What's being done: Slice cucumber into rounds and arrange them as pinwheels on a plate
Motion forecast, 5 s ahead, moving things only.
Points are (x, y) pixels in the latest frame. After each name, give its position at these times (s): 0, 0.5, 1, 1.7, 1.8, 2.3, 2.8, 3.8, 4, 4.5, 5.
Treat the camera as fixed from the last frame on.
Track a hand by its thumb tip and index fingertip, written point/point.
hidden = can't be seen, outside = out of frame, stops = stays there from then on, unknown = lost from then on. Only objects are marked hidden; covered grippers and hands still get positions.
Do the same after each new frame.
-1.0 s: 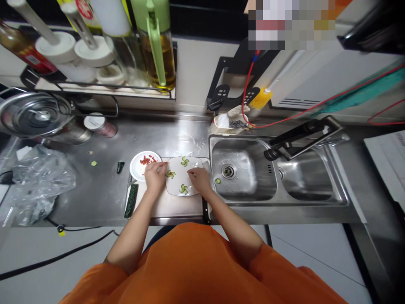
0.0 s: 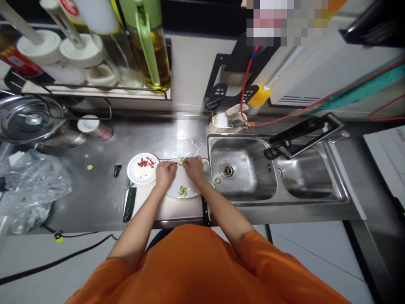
left hand: (174, 164)/(176, 163) (175, 164)/(178, 163) (175, 164)/(177, 163) (182, 163)/(184, 163) (181, 163)/(184, 163) (181, 162)/(183, 164) (181, 162)/(183, 163) (141, 168)/(140, 167) (140, 168)/(139, 168) (183, 174)/(184, 175) (197, 177)/(197, 178)
right hand: (186, 162)/(184, 164) (185, 162)/(183, 164) (186, 162)/(184, 163) (188, 161)/(185, 163) (188, 161)/(185, 163) (187, 162)/(185, 163) (189, 161)/(187, 163) (190, 172)/(187, 174) (194, 172)/(191, 174) (206, 176)/(203, 177) (201, 177)/(200, 179)

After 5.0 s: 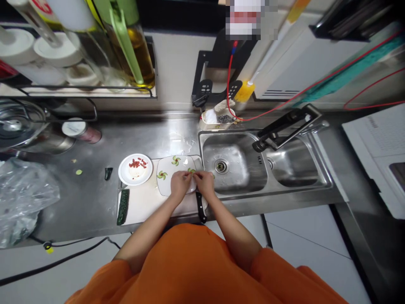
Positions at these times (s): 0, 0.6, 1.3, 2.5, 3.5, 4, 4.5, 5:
left hand: (190, 174)/(191, 174) (190, 175)/(191, 174) (188, 174)/(190, 171) (147, 171)/(147, 168) (150, 180)/(152, 180) (175, 189)/(175, 190) stops
right hand: (195, 174)/(193, 175) (194, 172)/(193, 174) (193, 173)/(193, 174) (189, 175)/(189, 176) (184, 184)/(183, 184) (180, 187)/(180, 187) stops

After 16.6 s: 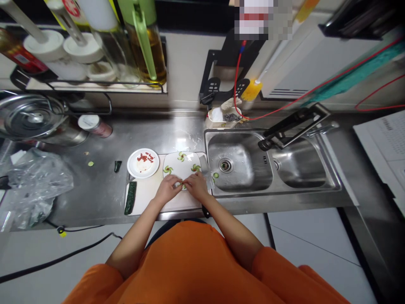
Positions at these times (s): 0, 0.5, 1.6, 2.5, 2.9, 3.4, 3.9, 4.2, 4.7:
left hand: (181, 184)/(183, 182) (180, 184)/(181, 182) (178, 183)/(179, 181) (194, 169)/(197, 169) (194, 169)/(196, 169) (195, 168)/(196, 167) (191, 168)/(194, 167) stops
right hand: (184, 183)/(184, 183) (187, 182)/(187, 182) (196, 170)/(196, 172) (198, 169)/(197, 169) (198, 169)/(198, 169) (199, 169)/(199, 170) (200, 165)/(199, 167) stops

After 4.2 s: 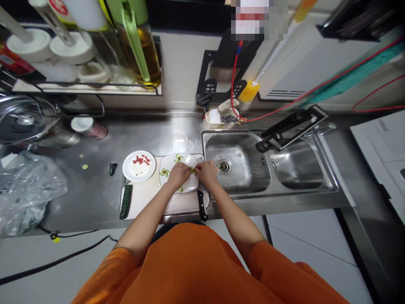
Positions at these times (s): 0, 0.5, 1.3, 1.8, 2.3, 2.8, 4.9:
left hand: (188, 170)/(192, 170) (188, 170)/(192, 170) (189, 172)/(194, 170) (189, 171)/(193, 169) (190, 171)/(193, 169) (192, 170)/(194, 170) (168, 186)/(165, 184)
right hand: (196, 168)/(196, 169) (196, 168)/(196, 170) (196, 171)/(196, 173) (195, 171)/(195, 172) (196, 171)/(196, 172) (196, 172)/(195, 172) (202, 178)/(197, 175)

